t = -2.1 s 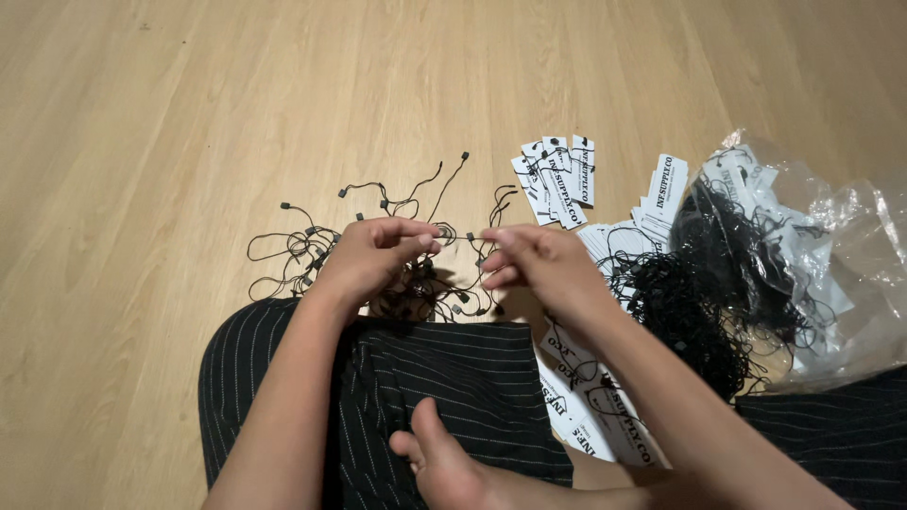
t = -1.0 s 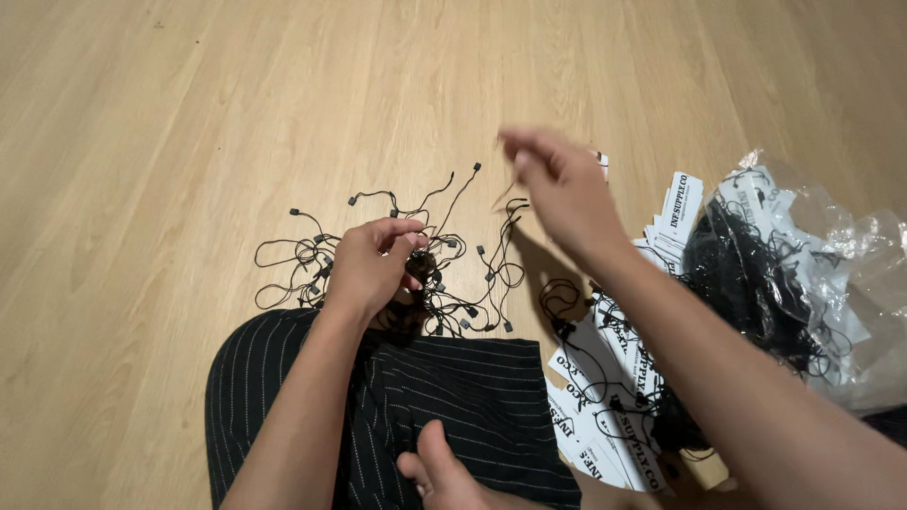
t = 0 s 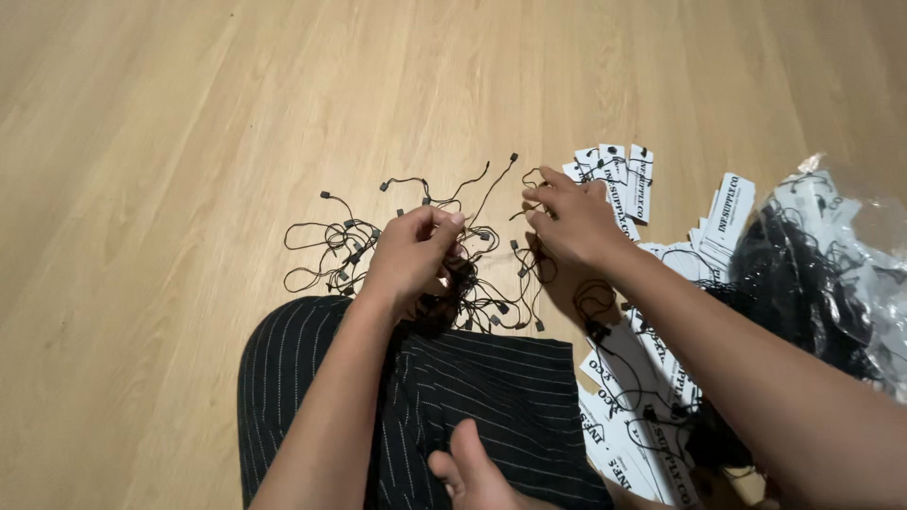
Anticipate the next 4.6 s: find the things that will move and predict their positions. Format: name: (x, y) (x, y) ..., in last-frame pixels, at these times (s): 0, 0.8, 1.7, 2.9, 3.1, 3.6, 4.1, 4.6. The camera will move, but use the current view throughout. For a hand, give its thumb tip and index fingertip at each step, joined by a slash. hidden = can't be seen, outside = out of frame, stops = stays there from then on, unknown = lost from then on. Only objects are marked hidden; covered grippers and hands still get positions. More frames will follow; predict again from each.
black tag string: (529, 205) (549, 219) hidden hidden hidden hidden hidden hidden
black tag string: hidden hidden hidden (511, 202) (508, 168) (529, 220) stops
black tag string: hidden hidden hidden hidden hidden hidden (479, 245) (513, 203)
left hand: (461, 220)/(461, 231) (472, 226)/(475, 233) (471, 227)/(472, 246) (495, 226)/(496, 254) (463, 223)/(474, 246) (456, 251)/(471, 226) (481, 243)/(491, 197) (477, 234)/(485, 224)
right hand: (534, 217)/(524, 199) (532, 273)/(523, 251) (596, 145)/(574, 144) (566, 166)/(546, 178) (600, 99)/(588, 106) (531, 275)/(536, 284) (479, 237)/(479, 251) (566, 175)/(556, 201)

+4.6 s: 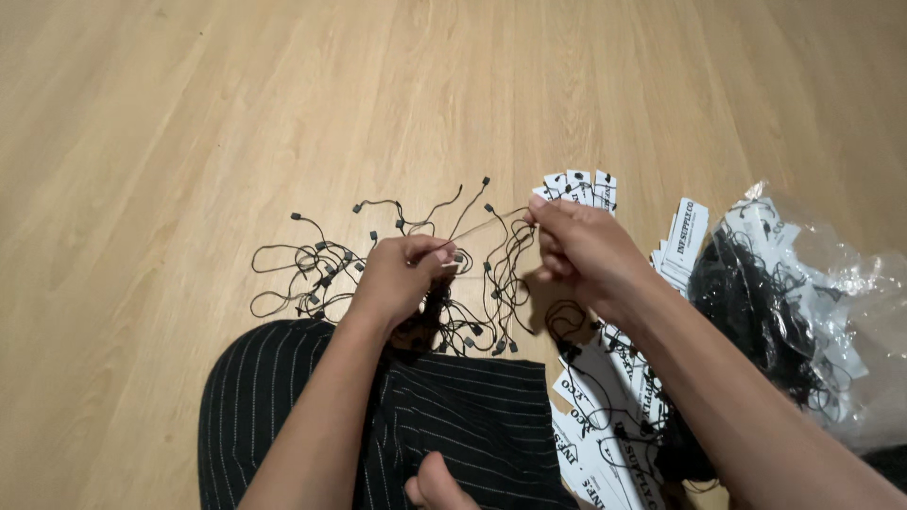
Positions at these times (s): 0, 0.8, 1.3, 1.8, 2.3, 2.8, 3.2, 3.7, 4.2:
black tag string: (485, 225) (499, 262) hidden hidden hidden hidden hidden hidden hidden
black tag string: hidden hidden (464, 239) (521, 132) (515, 267) hidden hidden hidden hidden
black tag string: hidden hidden hidden hidden hidden (466, 208) (544, 113) (502, 258) hidden
left hand: (449, 255)/(458, 245) (431, 274)/(429, 278) (393, 223)/(395, 224) (399, 219)/(406, 228) (422, 229)/(425, 232) (450, 235)/(453, 236) (428, 236)/(433, 245) (442, 241)/(450, 221) (452, 256)/(453, 243)
right hand: (535, 200)/(526, 224) (497, 280)/(496, 266) (502, 193)/(487, 203) (539, 127)/(527, 118) (547, 279)/(517, 287) (483, 198)/(480, 198) (545, 102)/(541, 114) (498, 275)/(511, 267) (525, 175)/(522, 174)

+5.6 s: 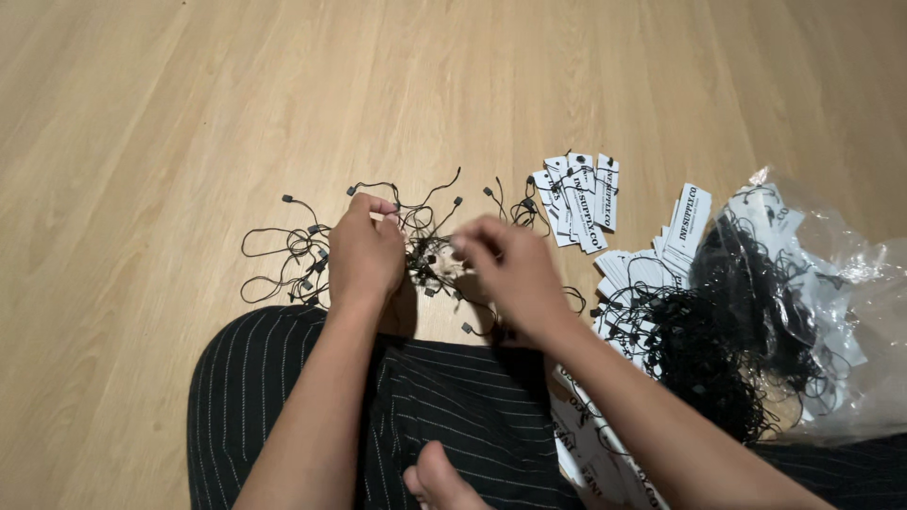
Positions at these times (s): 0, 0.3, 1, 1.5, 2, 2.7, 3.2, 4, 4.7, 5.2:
tangled bunch of black tag strings: (418, 258) (410, 249) (426, 258) (411, 248) (411, 248) (425, 254) (435, 256) (420, 250) (432, 262) (404, 275)
black tag string: (446, 220) (522, 203) hidden hidden hidden hidden hidden hidden hidden hidden
black tag string: hidden hidden (472, 248) (481, 233) (519, 135) (508, 246) hidden hidden hidden hidden
black tag string: hidden hidden hidden hidden hidden hidden (453, 232) (500, 192) (485, 189) (475, 183)
left hand: (389, 220)/(396, 219) (362, 226)/(386, 227) (432, 210)/(443, 219) (376, 198)/(399, 213) (373, 197)/(399, 212) (412, 198)/(436, 211) (437, 181)/(458, 200) (395, 193)/(414, 207) (435, 214)/(444, 210) (451, 191)/(455, 187)
right hand: (454, 249)/(448, 251) (545, 158)/(528, 158) (506, 236)/(503, 247) (562, 229)/(564, 249) (560, 142)/(550, 132) (518, 250)/(513, 237) (480, 228)/(473, 236) (609, 148)/(591, 154) (516, 234)/(514, 232) (414, 244)/(414, 270)

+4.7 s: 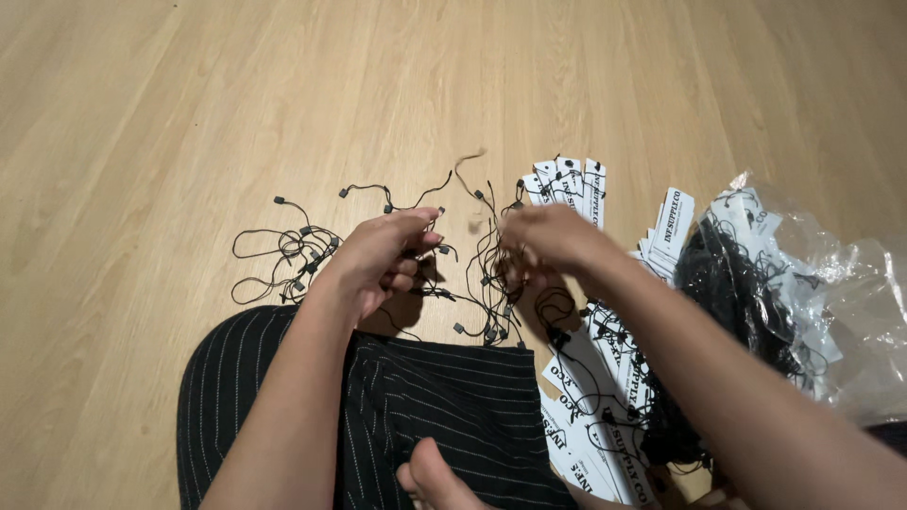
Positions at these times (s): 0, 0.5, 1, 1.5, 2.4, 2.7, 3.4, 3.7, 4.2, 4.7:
tangled bunch of black tag strings: (422, 264) (395, 275) (416, 255) (429, 251) (428, 261) (428, 265) (413, 256) (415, 254) (411, 257) (421, 257)
black tag string: hidden (410, 247) (461, 149) (494, 256) hidden hidden hidden hidden hidden hidden
black tag string: hidden hidden hidden hidden (463, 199) (488, 196) (503, 192) (486, 257) hidden hidden
black tag string: hidden hidden hidden hidden hidden hidden hidden hidden (447, 190) (479, 204)
left hand: (426, 216)/(434, 212) (442, 193)/(445, 189) (411, 220)/(417, 198) (443, 237)/(430, 222) (474, 200)/(463, 199) (440, 246)/(416, 221) (398, 239)/(404, 246) (419, 193)/(417, 208) (428, 191)/(425, 214) (401, 186)/(423, 205)
right hand: (505, 235)/(503, 234) (405, 245)/(404, 272) (503, 142)/(494, 137) (487, 298)/(481, 294) (477, 182)/(461, 207) (509, 166)/(497, 164) (502, 204)/(500, 219) (468, 274)/(481, 254) (494, 182)/(468, 185) (483, 189)/(488, 183)

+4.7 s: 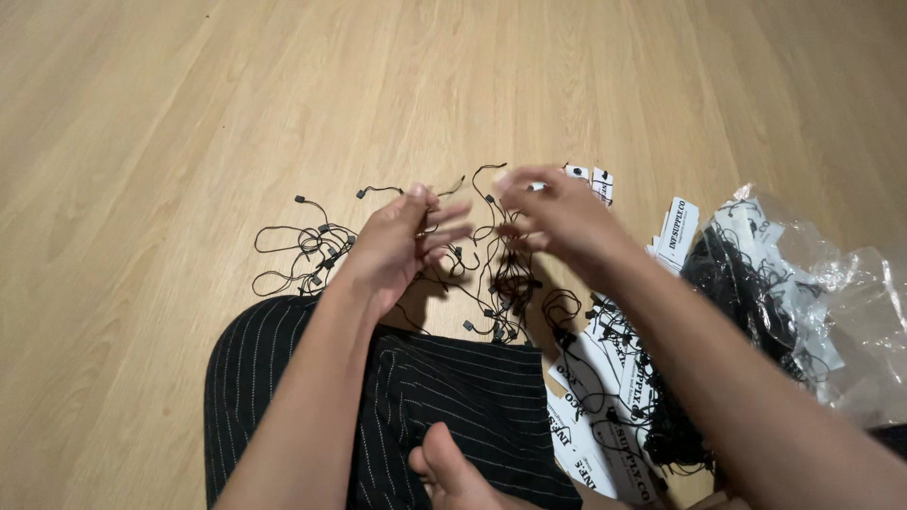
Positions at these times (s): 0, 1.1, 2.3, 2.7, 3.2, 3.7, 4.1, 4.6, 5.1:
tangled bunch of black tag strings: (437, 255) (422, 244) (430, 250) (412, 240) (414, 235) (415, 239) (423, 245) (421, 246) (419, 255)
black tag string: (493, 205) (512, 258) hidden hidden hidden hidden hidden hidden hidden
black tag string: hidden hidden (458, 191) (445, 203) (566, 139) (521, 202) (505, 264) hidden hidden
left hand: (420, 187)/(440, 206) (408, 230)/(406, 237) (442, 199)/(443, 196) (391, 181)/(392, 180) (384, 187)/(398, 196) (389, 192)/(404, 202) (428, 198)/(437, 194) (456, 182)/(461, 180) (467, 179)/(472, 182)
right hand: (498, 191)/(502, 186) (517, 260)/(507, 254) (469, 186)/(471, 192) (495, 229)/(496, 247) (588, 148)/(573, 150) (540, 180)/(530, 162) (491, 293)/(517, 294) (469, 205)/(469, 201) (478, 173)/(464, 179)

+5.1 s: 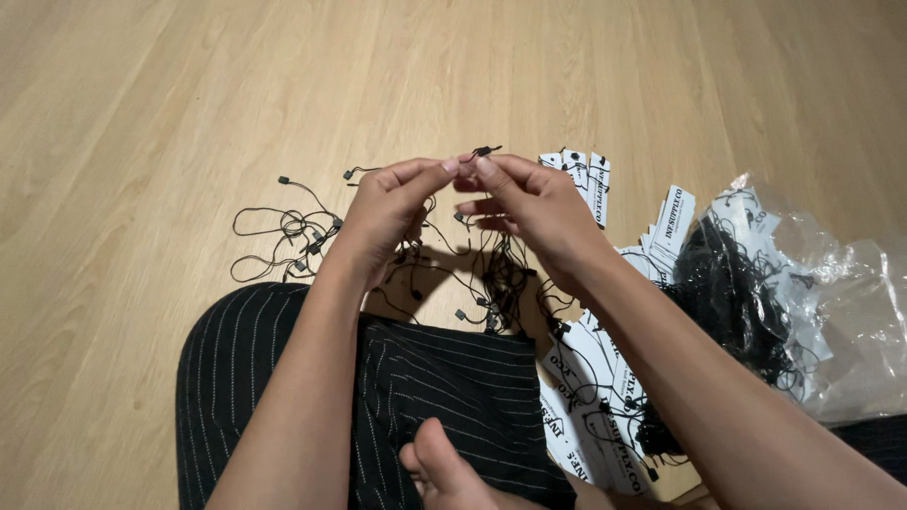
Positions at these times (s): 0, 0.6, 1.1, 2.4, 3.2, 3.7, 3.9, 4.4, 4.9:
tangled bunch of black tag strings: (410, 244) (421, 251) (399, 242) (408, 249) (408, 253) (415, 255) (431, 257) (426, 270) (392, 249)
black tag string: (469, 159) (494, 169) (505, 247) hidden hidden hidden hidden hidden hidden
black tag string: hidden hidden hidden (430, 223) (548, 136) (523, 222) (510, 269) hidden hidden
left hand: (462, 163)/(467, 167) (448, 213)/(455, 208) (387, 195)/(392, 171) (424, 234)/(423, 213) (413, 268)/(406, 259) (409, 250)/(405, 253) (442, 241)/(437, 245) (448, 214)/(458, 204) (372, 194)/(375, 193)
right hand: (475, 157)/(458, 163) (542, 124)/(531, 134) (514, 255)/(502, 253) (433, 213)/(444, 227) (566, 132)/(548, 142) (526, 235)/(528, 245) (510, 291)/(511, 299) (455, 240)/(455, 240) (519, 202)/(503, 224)

